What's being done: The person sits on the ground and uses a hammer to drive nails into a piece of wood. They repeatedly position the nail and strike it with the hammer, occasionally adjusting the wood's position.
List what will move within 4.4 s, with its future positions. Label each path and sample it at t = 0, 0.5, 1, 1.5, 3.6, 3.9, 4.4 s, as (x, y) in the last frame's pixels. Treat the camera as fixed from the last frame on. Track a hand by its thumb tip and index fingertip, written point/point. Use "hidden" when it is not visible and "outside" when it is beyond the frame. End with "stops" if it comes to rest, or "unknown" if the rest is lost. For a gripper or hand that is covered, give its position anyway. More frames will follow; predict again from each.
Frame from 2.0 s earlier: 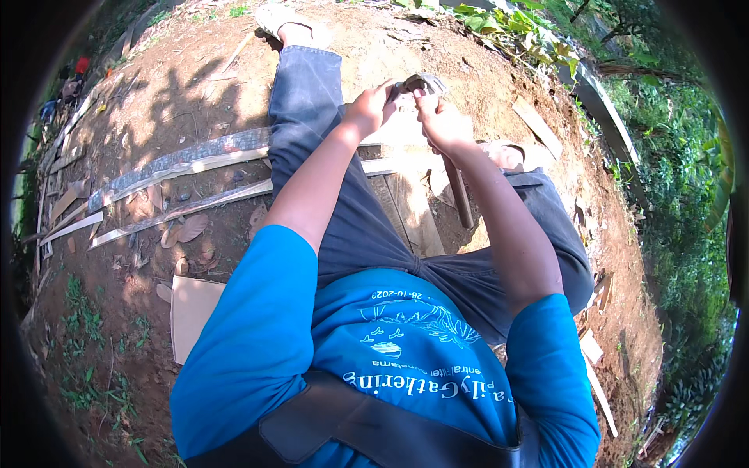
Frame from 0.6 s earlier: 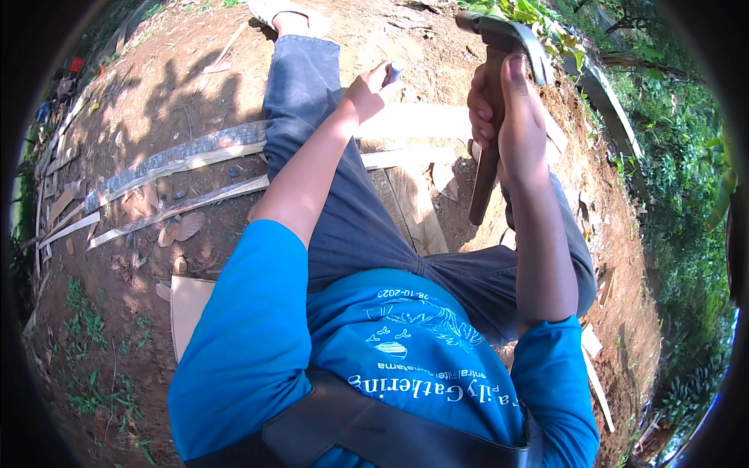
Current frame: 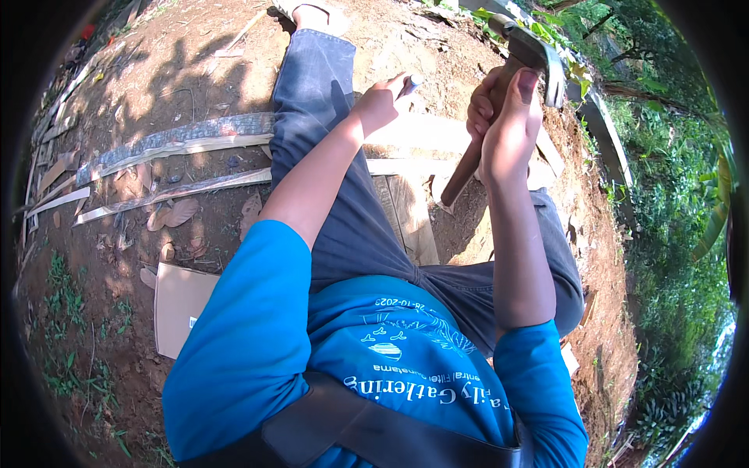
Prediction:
claw hammer with wooden handle: (499, 103) (478, 153) (498, 117) (474, 154) (482, 212) stops
blue-handled chisel: (404, 90) (425, 94) (412, 92) (421, 96) (395, 92) stops
left hand: (406, 96)/(406, 79) (422, 105)/(434, 91) (410, 100)/(413, 87) (424, 106)/(432, 82) (409, 100)/(407, 91) stops
right hand: (530, 71)/(485, 89) (459, 96)/(461, 125) (515, 73)/(492, 96) (455, 99)/(455, 124) (481, 180)/(472, 176) stops

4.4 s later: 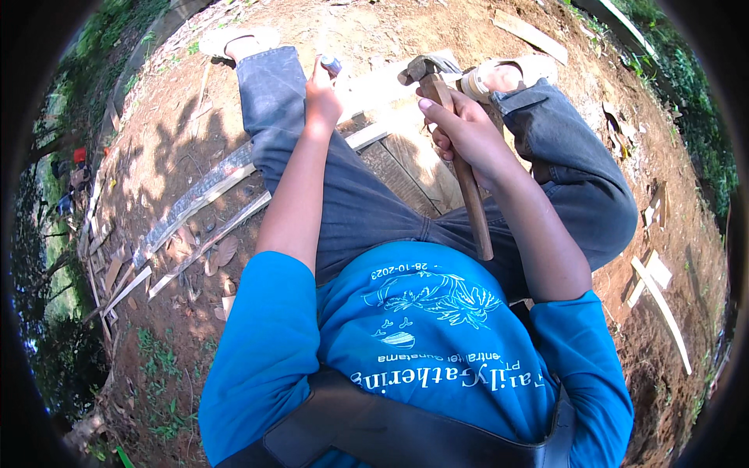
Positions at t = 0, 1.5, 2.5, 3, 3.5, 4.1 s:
claw hammer with wooden handle: (451, 135) (402, 82) (397, 82) (409, 28) (425, 71) (479, 120)
blue-handled chisel: (329, 69) (356, 57) (368, 59) (361, 59) (371, 55) (381, 97)
left hand: (344, 70)/(336, 63) (366, 51)/(369, 52) (373, 56)/(372, 59) (370, 61)/(366, 60) (383, 55)/(382, 57) (389, 88)/(384, 95)
right hand: (420, 106)/(420, 103) (370, 54)/(372, 56) (359, 55)/(367, 39) outside/(375, 3) (390, 48)/(402, 49) (459, 77)/(448, 78)

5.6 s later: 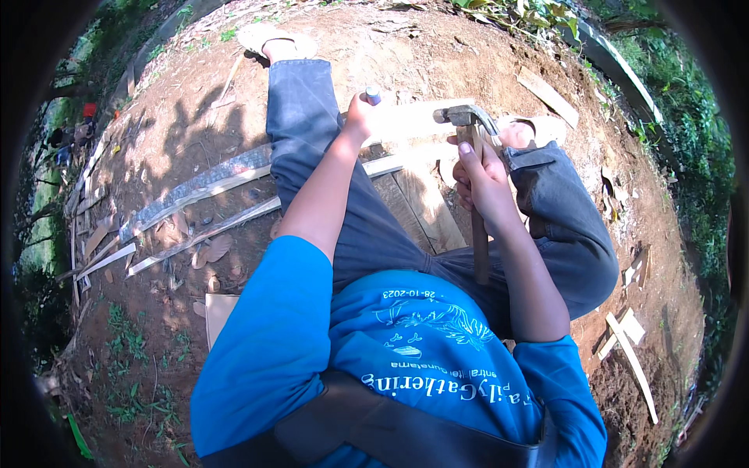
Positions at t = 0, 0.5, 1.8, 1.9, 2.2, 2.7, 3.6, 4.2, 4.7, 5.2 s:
claw hammer with wooden handle: (473, 175) (436, 113) (450, 101) (452, 96) (433, 88) (445, 127) (492, 167) (491, 168) (486, 169) (473, 174)
blue-handled chisel: (370, 101) (390, 104) (401, 102) (401, 101) (392, 101) (383, 103) (353, 104) (367, 106) (373, 109) (395, 105)
left hand: (393, 95)/(384, 106) (403, 105)/(399, 112) (410, 103)/(410, 107) (409, 102)/(409, 105) (400, 102)/(394, 111) (398, 103)/(397, 106) (374, 100)/(373, 114) (385, 106)/(381, 110) (394, 110)/(393, 110) (408, 110)/(400, 112)
right hand: (462, 144)/(450, 143) (413, 96)/(420, 82) (417, 87)/(419, 84) (415, 88)/(417, 84) (396, 79)/(402, 75) (417, 104)/(426, 103) (474, 134)/(464, 136) (475, 137)/(464, 139) (469, 137)/(458, 141) (450, 144)/(448, 150)

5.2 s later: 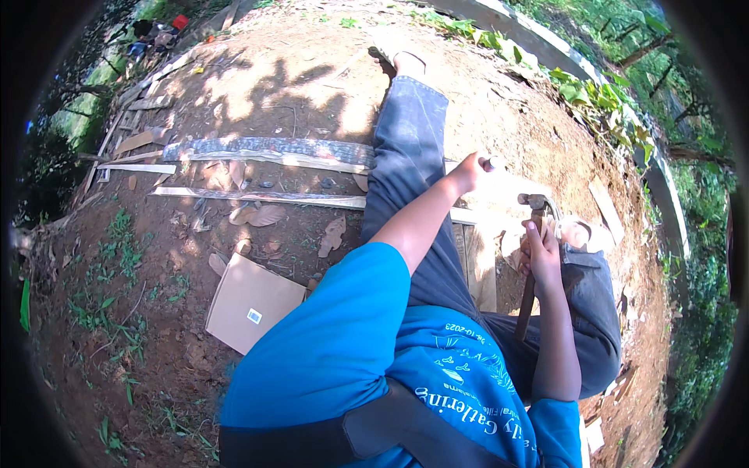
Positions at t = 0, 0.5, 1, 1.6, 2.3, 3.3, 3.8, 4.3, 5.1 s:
claw hammer with wooden handle: (536, 252) (509, 206) (526, 219) (547, 189) (550, 253) (547, 256) (532, 247) (530, 218) (541, 216)
blue-handled chisel: (485, 165) (478, 159) (492, 169) (482, 162) (475, 207) (469, 158) (479, 162) (484, 168) (486, 172)
left hand: (494, 174)/(487, 173) (493, 168)/(487, 170) (494, 170)/(487, 174) (490, 171)/(483, 174) (483, 205)/(478, 206) (485, 168)/(484, 169) (485, 167)/(483, 165) (486, 178)/(479, 167) (488, 180)/(486, 170)
right hand: (528, 221)/(522, 224) (506, 180)/(511, 181) (510, 178)/(517, 176) (526, 174)/(527, 176) (542, 220)/(536, 226) (542, 226)/(532, 229) (523, 214)/(521, 221) (517, 180)/(521, 184) (530, 187)/(530, 189)

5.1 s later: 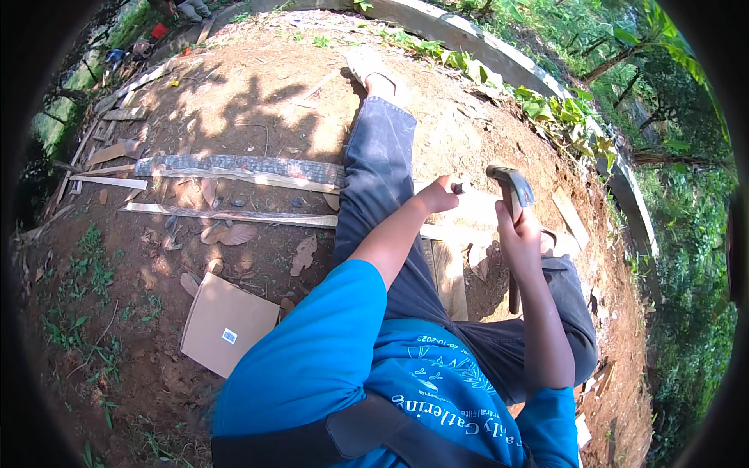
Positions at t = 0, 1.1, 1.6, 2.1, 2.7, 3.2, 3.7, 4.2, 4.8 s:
claw hammer with wooden handle: (513, 228) (540, 278) (545, 274) (547, 274) (545, 272) (526, 266) (494, 242) (497, 242) (498, 231)
blue-handled chisel: (456, 188) (454, 212) (433, 202) (420, 172) (433, 179) (436, 181) (455, 193) stops
left hand: (459, 195)/(457, 186) (468, 217)/(454, 215) (450, 202)/(442, 207) (434, 172)/(432, 178) (450, 179)/(448, 187) (450, 186)/(449, 189) (463, 198)/(466, 191) (462, 193)/(463, 186) (466, 198)/(465, 197)
right hand: (502, 201)/(501, 203) (536, 245)/(532, 252) (538, 249)/(533, 257) (535, 258)/(525, 267) (533, 259)/(522, 266) (515, 245)/(507, 248) (477, 220)/(482, 219) (480, 211)/(484, 216) (490, 214)/(489, 225)

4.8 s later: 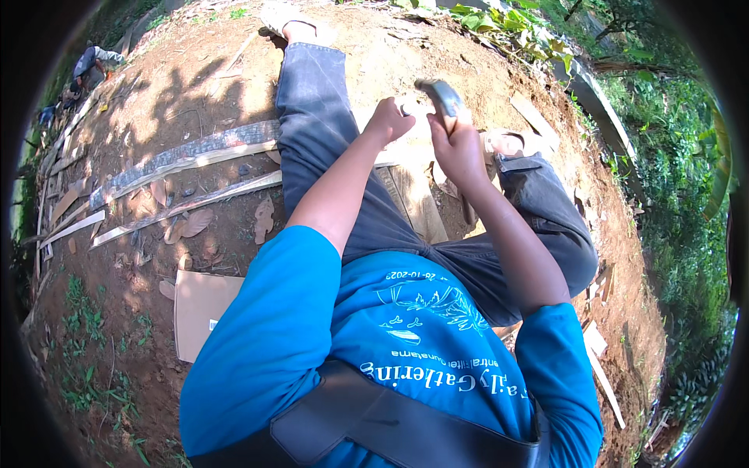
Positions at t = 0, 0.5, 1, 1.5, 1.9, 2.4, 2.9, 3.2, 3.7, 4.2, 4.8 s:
claw hammer with wooden handle: (453, 138) (500, 168) (492, 171) (489, 171) (471, 171) (450, 156) (472, 125) (456, 154) (458, 125) (495, 169) (490, 169)
blue-handled chisel: (404, 111) (415, 159) (374, 103) (378, 107) (389, 112) (401, 115) (400, 116) (406, 117) (395, 116) (410, 168) (376, 105)
left hand: (415, 118)/(414, 117) (427, 155)/(416, 157) (387, 98)/(386, 107) (394, 104)/(393, 112) (407, 116)/(404, 116) (415, 124)/(410, 121) (419, 122)/(415, 118) (417, 128)/(414, 111) (412, 123)/(408, 121) (425, 164)/(412, 164) (393, 104)/(392, 111)
right hand: (438, 121)/(442, 134) (486, 138)/(484, 150) (488, 137)/(477, 136) (485, 139)/(479, 148) (460, 140)/(458, 147) (430, 127)/(441, 130) (454, 101)/(457, 107) (430, 125)/(438, 127) (434, 121)/(442, 126) (483, 131)/(478, 128) (481, 132)/(471, 129)

